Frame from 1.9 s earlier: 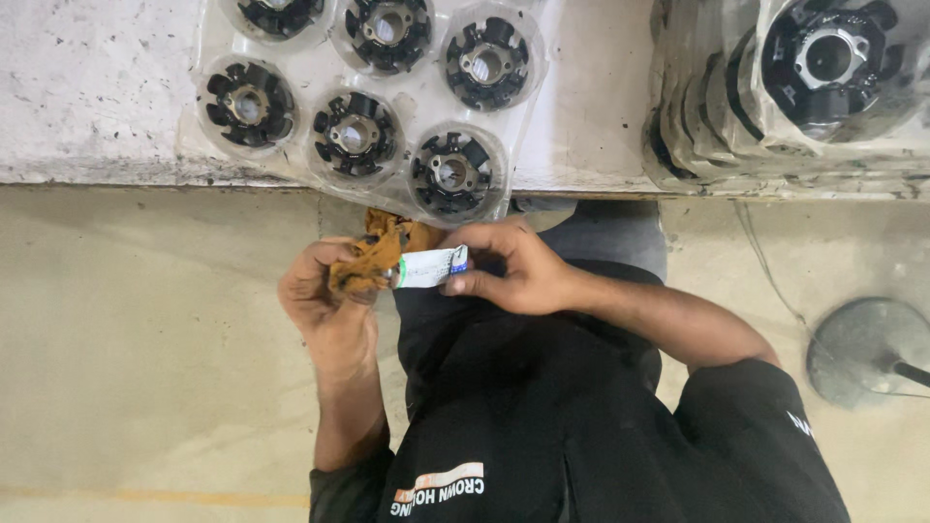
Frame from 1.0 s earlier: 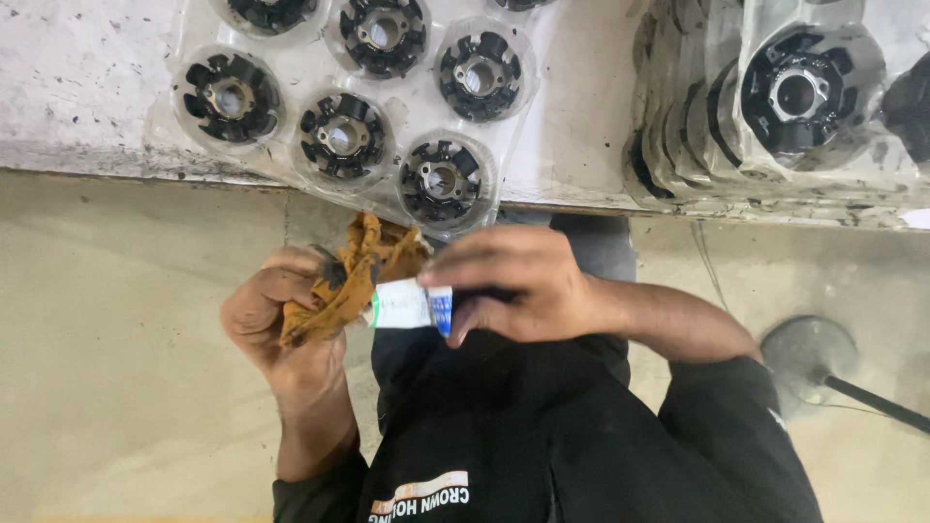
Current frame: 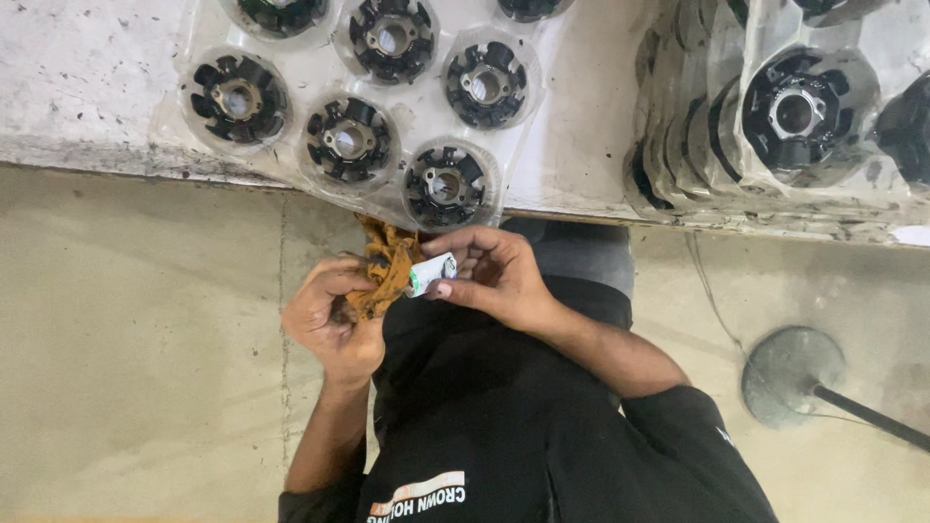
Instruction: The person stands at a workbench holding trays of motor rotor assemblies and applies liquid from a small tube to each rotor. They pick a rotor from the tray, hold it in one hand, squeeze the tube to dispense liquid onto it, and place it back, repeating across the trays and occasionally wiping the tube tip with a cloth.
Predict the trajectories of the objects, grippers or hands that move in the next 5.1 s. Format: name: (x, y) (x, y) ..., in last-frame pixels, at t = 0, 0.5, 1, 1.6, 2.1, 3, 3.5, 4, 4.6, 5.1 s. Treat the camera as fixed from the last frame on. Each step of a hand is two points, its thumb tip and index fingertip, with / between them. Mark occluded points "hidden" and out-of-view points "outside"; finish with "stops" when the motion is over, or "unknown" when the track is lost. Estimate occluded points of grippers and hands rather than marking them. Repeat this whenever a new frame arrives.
small white tube with nozzle: (430, 273) (430, 276) (422, 261) (491, 220) (494, 224) (507, 258) (512, 285) (507, 285) (510, 289) (516, 287)
stained orange cloth: (384, 267) (376, 264) (328, 260) outside (23, 195) stops
black rotor with metal hub: (237, 99) (237, 99) (237, 99) (237, 99) (238, 97) (341, 182) (399, 257) (412, 259) (407, 254) (412, 248)
left hand: (384, 288)/(368, 282) (372, 278)/(364, 272) (328, 272)/(327, 249) outside (216, 124)/(215, 104) (300, 220)/(327, 120) (376, 304)/(416, 236) (406, 294)/(437, 236) (382, 291)/(419, 234) (356, 259)/(392, 208)
right hand: (443, 290)/(437, 259) (442, 283)/(445, 261) (434, 266)/(440, 243) (510, 230)/(495, 201) (510, 233)/(497, 208) (508, 280)/(531, 249) (523, 288)/(535, 278) (523, 298)/(533, 285) (522, 296)/(532, 289) (521, 288)/(540, 287)

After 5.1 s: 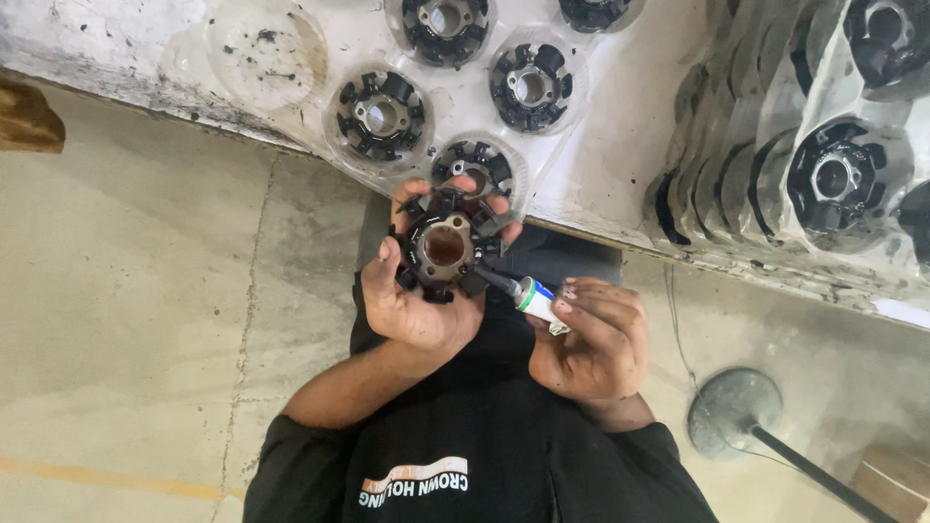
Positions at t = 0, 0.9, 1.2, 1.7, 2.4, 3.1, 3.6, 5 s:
small white tube with nozzle: (536, 301) (530, 294) (536, 280) (545, 270) (570, 255) (538, 305) (533, 298) (543, 298)
black rotor with metal hub: (443, 245) (446, 239) (409, 217) (274, 57) (265, 49) stops
black rotor with metal hub: hidden hidden hidden hidden (371, 155) (454, 244) (463, 240) (455, 241)
left hand: (382, 247)/(425, 198) (389, 217)/(444, 184) (334, 198)/(398, 159) (245, 17)/(265, 4) (378, 201)/(340, 98) (422, 278)/(466, 222) (441, 259)/(480, 219) (404, 227)/(451, 187)
right hand: (539, 302)/(563, 305) (530, 294)/(558, 297) (532, 290)/(561, 281) (553, 289)/(580, 256) (575, 279)/(605, 257) (541, 312)/(564, 326) (531, 305)/(550, 325) (534, 313)/(603, 347)

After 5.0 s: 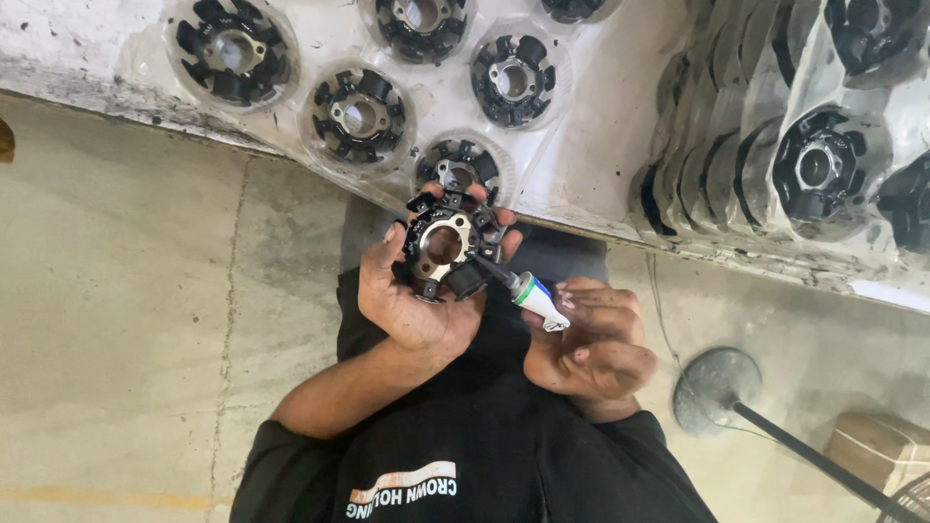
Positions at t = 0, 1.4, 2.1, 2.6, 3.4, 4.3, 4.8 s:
small white tube with nozzle: (535, 296) (583, 252) (566, 279) (540, 316) (543, 307) (560, 298) (557, 294)
black rotor with metal hub: (445, 244) hidden hidden outside hidden hidden hidden
black rotor with metal hub: (357, 116) (357, 116) (405, 223) (475, 271) (495, 254) (490, 241) (500, 236)
left hand: (390, 231)/(436, 187) (381, 86)/(359, 81) (403, 288)/(371, 162) (436, 304)/(478, 242) (449, 265)/(483, 222) (415, 225)/(463, 185) (405, 206)/(464, 182)
right hand: (526, 312)/(597, 344) (588, 269)/(604, 237) (575, 304)/(599, 270) (540, 327)/(571, 325) (549, 312)/(572, 324) (552, 304)/(593, 311) (555, 303)/(595, 307)

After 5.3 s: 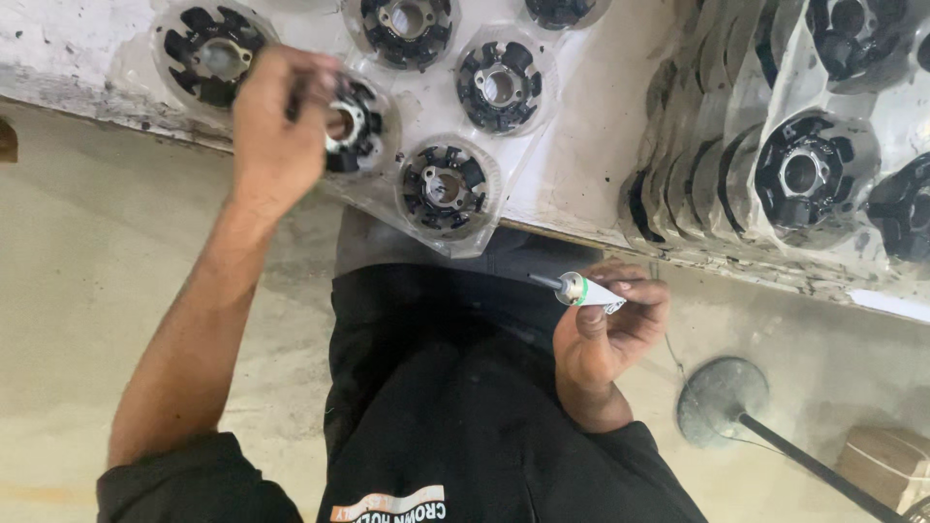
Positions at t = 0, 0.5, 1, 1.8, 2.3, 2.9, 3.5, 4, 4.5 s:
small white tube with nozzle: (584, 291) (594, 270) (575, 279) (538, 329) (538, 325) (562, 321) (551, 319) (583, 319) (596, 302)
black rotor with metal hub: (405, 20) (418, 20) (388, 199) (470, 280) (468, 268) (450, 259) (466, 256) (409, 138) (420, 29)
left hand: (320, 81)/(325, 69) (441, 61)/(403, 27) (354, 232)/(377, 139) (449, 302)/(483, 244) (444, 280)/(481, 237) (393, 245)/(440, 197) (411, 232)/(466, 201) (328, 97)/(402, 79) (396, 14)/(401, 10)
right hand: (590, 309)/(623, 293) (610, 298)/(621, 248) (568, 300)/(600, 276) (536, 337)/(568, 345) (533, 332)/(563, 343) (555, 328)/(597, 337) (542, 329)/(582, 338) (575, 331)/(619, 332) (593, 318)/(633, 315)

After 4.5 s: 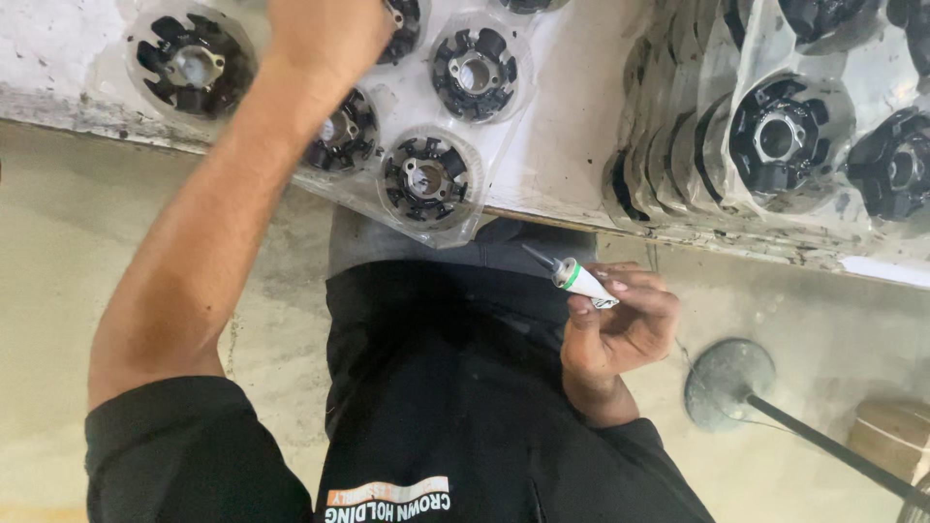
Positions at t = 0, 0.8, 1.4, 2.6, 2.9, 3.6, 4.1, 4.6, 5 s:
small white tube with nozzle: (581, 280) (581, 270) (526, 307) (527, 316) (534, 313) (538, 303) (534, 307) (605, 298) (636, 290)
black rotor with metal hub: (392, 23) (372, 14) stops
black rotor with metal hub: (426, 179) (444, 233) (410, 252) (453, 259) (432, 255) (452, 245) (456, 244) (433, 171) hidden
left hand: (369, 11)/(374, 6) (454, 281)/(436, 242) (408, 291)/(419, 197) (424, 287)/(462, 227) (369, 263)/(418, 204) (397, 231)/(446, 187) (395, 220)/(458, 194) (412, 132)/(421, 117) (464, 178)/(477, 147)
right hand: (579, 296)/(619, 291) (581, 291)/(608, 269) (518, 312)/(553, 314) (523, 318)/(550, 332) (531, 315)/(557, 327) (536, 305)/(562, 318) (532, 309)/(559, 319) (601, 306)/(636, 309) (632, 299)/(665, 299)

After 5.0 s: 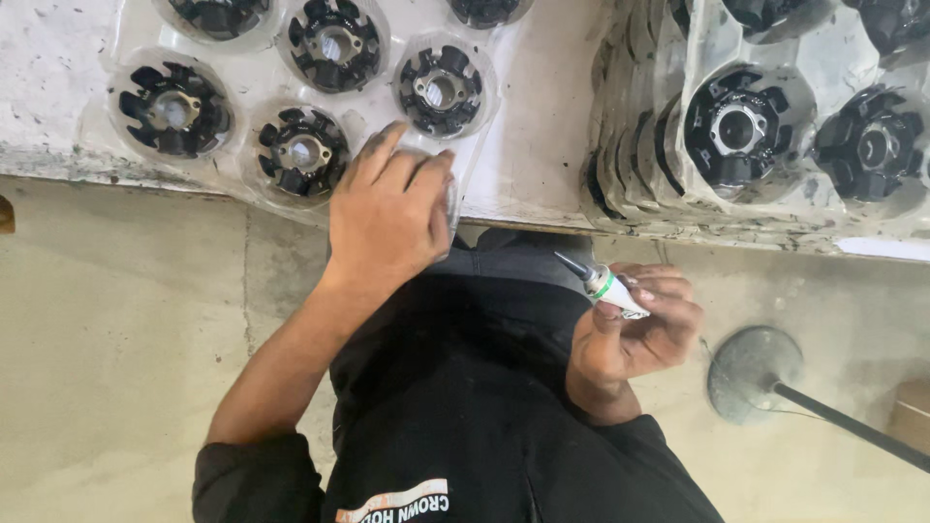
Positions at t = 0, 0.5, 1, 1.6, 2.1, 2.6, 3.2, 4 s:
small white tube with nozzle: (612, 291) (601, 269) (530, 294) (506, 302) (509, 300) (514, 301) (537, 316) (521, 303)
black rotor with metal hub: (440, 92) (463, 119) (387, 215) (425, 256) (424, 249) (417, 243) (435, 251) (440, 249)
left hand: (437, 192)/(446, 162) (495, 160)/(462, 128) (345, 242)/(374, 144) (406, 280)/(443, 225) (391, 256)/(439, 216) (350, 239)/(397, 192) (377, 235)/(427, 194) (390, 227)/(436, 197)
right hand: (608, 300)/(643, 297) (611, 291)/(631, 263) (521, 303)/(559, 300) (507, 304)/(527, 316) (507, 300)/(530, 313) (510, 306)/(541, 315) (527, 324)/(567, 327) (517, 308)/(541, 319)

